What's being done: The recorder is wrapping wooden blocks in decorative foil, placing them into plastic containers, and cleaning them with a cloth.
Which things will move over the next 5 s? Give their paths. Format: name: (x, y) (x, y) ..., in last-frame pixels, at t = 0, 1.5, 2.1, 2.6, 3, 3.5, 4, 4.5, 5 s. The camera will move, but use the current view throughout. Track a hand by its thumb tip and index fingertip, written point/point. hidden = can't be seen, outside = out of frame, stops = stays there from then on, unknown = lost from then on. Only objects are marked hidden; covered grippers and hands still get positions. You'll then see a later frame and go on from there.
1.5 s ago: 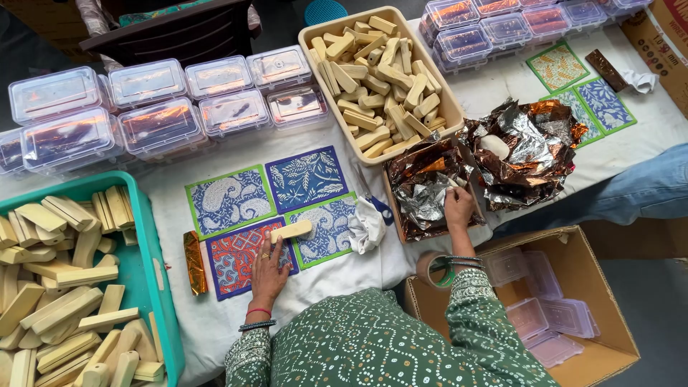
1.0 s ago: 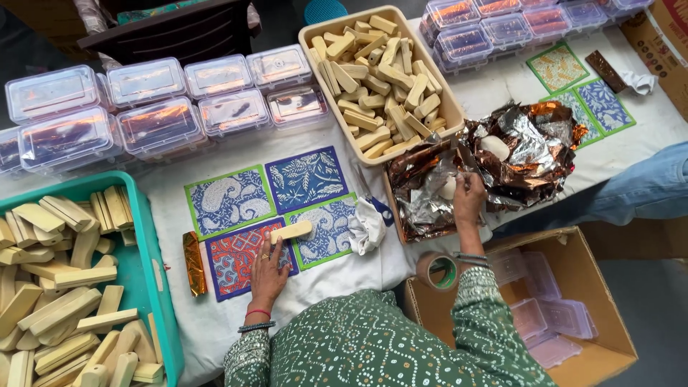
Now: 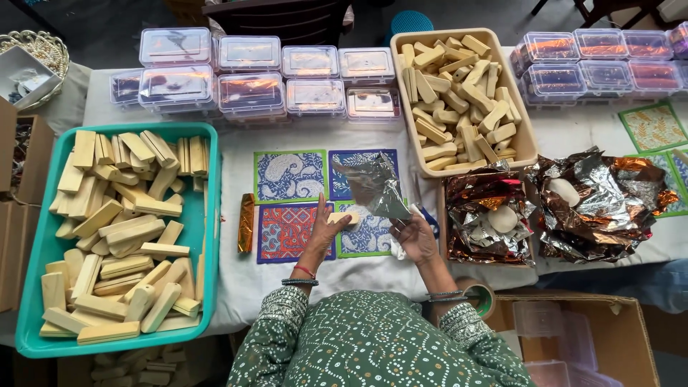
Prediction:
silver and copper foil sheet: (374, 185) (331, 217) (327, 222) (318, 218) (321, 222) (321, 227) stops
pale wooden block: (343, 217) hidden hidden (357, 211) (370, 196) (336, 189) (332, 206) stops
left hand: (352, 218)/(320, 193) (317, 256)/(318, 256) (324, 228)/(326, 213) (342, 237)/(327, 208) (354, 246)/(347, 219) (350, 276)/(352, 250) (353, 277)/(353, 251) stops
right hand: (411, 215)/(406, 209) (365, 197)/(368, 195) (345, 211)/(350, 186) (354, 235)/(348, 209) (377, 212)/(384, 197) (347, 201)/(347, 187) (345, 218)/(345, 200) stops

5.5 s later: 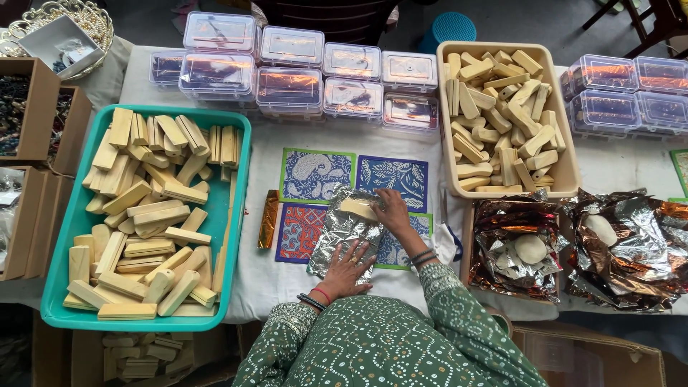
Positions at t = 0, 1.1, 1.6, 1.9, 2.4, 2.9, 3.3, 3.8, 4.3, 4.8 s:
silver and copper foil sheet: (345, 230) (352, 238) (354, 228) (352, 230) (352, 233) (361, 232) (357, 226) (357, 206) stops
left hand: (372, 287)/(376, 256) (351, 223)/(354, 205) (344, 217)/(351, 209) (343, 224)/(338, 217) (346, 227)/(352, 215) (349, 243)/(350, 224) (341, 241)/(349, 224) (346, 235)/(353, 213) (365, 253)/(375, 231) (361, 248)/(370, 235)
right hand: (371, 204)/(375, 191) (368, 225)/(370, 210) (371, 212)/(371, 202) (362, 227)/(358, 220) (366, 232)/(358, 222) (390, 226)/(391, 222) (367, 227)/(370, 213) (375, 204)/(370, 188) (378, 204)/(376, 192) (381, 212)/(376, 208)

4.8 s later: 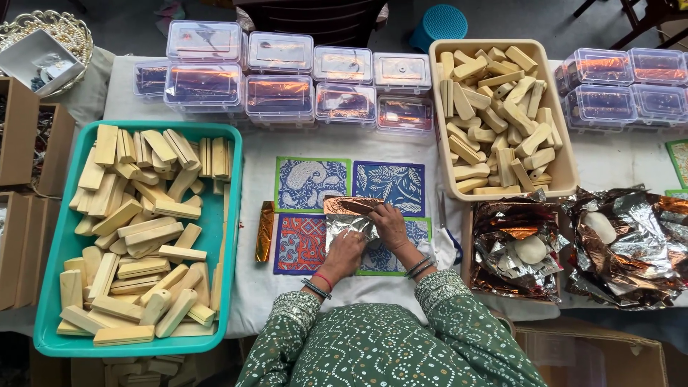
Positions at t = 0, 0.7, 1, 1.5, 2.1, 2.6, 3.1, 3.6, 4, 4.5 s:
left hand: (356, 254)/(365, 241) (341, 202)/(349, 189) (345, 204)/(349, 190) (348, 201)/(349, 184) (344, 202)/(348, 192) (330, 205)/(333, 184) (351, 209)/(350, 196) (350, 223)/(354, 207) (365, 250)/(369, 245) (368, 256)/(373, 249)
right hand: (375, 218)/(369, 214) (378, 214)/(375, 209) (369, 207)/(363, 191) (372, 208)/(366, 190) (368, 206)/(367, 190) (369, 208)/(369, 191) (368, 211)/(368, 196) (367, 210)/(365, 200) (364, 213)/(365, 202) (367, 222)/(365, 211)

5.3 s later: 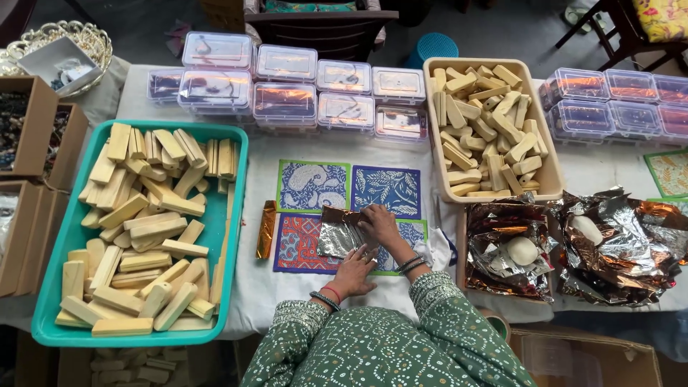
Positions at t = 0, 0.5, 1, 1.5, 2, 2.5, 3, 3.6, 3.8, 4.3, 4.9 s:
silver and copper foil sheet: (343, 229) (341, 229) (346, 221) (356, 224) (358, 223) (350, 223) (355, 230) (348, 227) (346, 229) (343, 235) (353, 237)
left hand: (375, 286)/(374, 265) (380, 290)/(382, 261) (389, 271)/(386, 250) (348, 218)/(348, 199) (339, 213)/(344, 211) (328, 222)/(333, 204) (341, 236)/(349, 221) (344, 259)/(345, 237) (342, 261)/(344, 239) (336, 266)/(339, 245) (344, 233)/(342, 222)
right hand: (359, 225)/(360, 208) (359, 227)/(361, 213) (364, 220)/(365, 207) (367, 220)/(365, 211) (372, 225)/(365, 207) (369, 231)/(364, 213) (369, 242)/(363, 226) (360, 232)/(364, 217) (361, 233)/(363, 218) (363, 240)/(362, 230) (367, 250)/(362, 243)

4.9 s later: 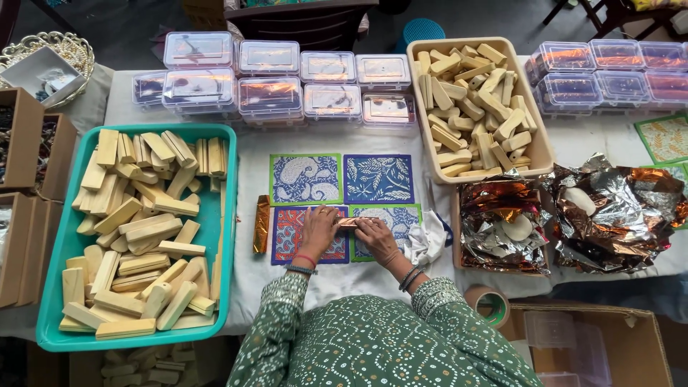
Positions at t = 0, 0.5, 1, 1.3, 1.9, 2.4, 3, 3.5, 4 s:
silver and copper foil sheet: (347, 223) (353, 223) (348, 225) (343, 222) (303, 227) (278, 221) (275, 214) (269, 215) (269, 215)
left hand: (339, 220)/(336, 209) (341, 232)/(338, 217) (337, 235)/(335, 221) (339, 238)/(336, 233) (302, 238)/(300, 236) (275, 253)/(273, 255) (284, 254)/(279, 240) (310, 254)/(301, 235) (345, 264)/(344, 241)
right hand: (363, 235)/(357, 228) (361, 228)/(364, 211) (362, 232)/(364, 219) (358, 215)/(357, 213) (304, 230)/(301, 229) (277, 225)/(276, 222) (276, 226)/(290, 212) (347, 245)/(354, 227) (511, 261)/(514, 260)

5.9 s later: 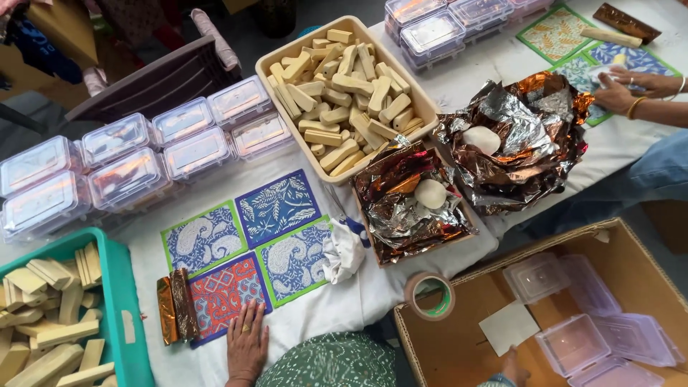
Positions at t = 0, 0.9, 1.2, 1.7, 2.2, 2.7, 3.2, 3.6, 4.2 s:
clear plastic container with hinged lid: (535, 276) (535, 276) (549, 284) (532, 270) (417, 319) (252, 315) (187, 330) (187, 327) (222, 311)
left hand: (266, 327)/(261, 303) (263, 325)/(258, 304) (257, 324)/(251, 304) (258, 315)/(252, 297) (262, 316)/(252, 295) (240, 313)/(247, 296) (221, 311)/(202, 296) (208, 319)/(188, 303) (203, 312)/(204, 294)
right hand: (513, 339)/(527, 366) (461, 348)/(473, 338) (525, 297)/(536, 311) (521, 276)/(549, 284) (439, 312)/(450, 293) (308, 313)/(315, 274) (233, 346)/(238, 315) (243, 308)/(245, 295) (270, 245)/(276, 243)

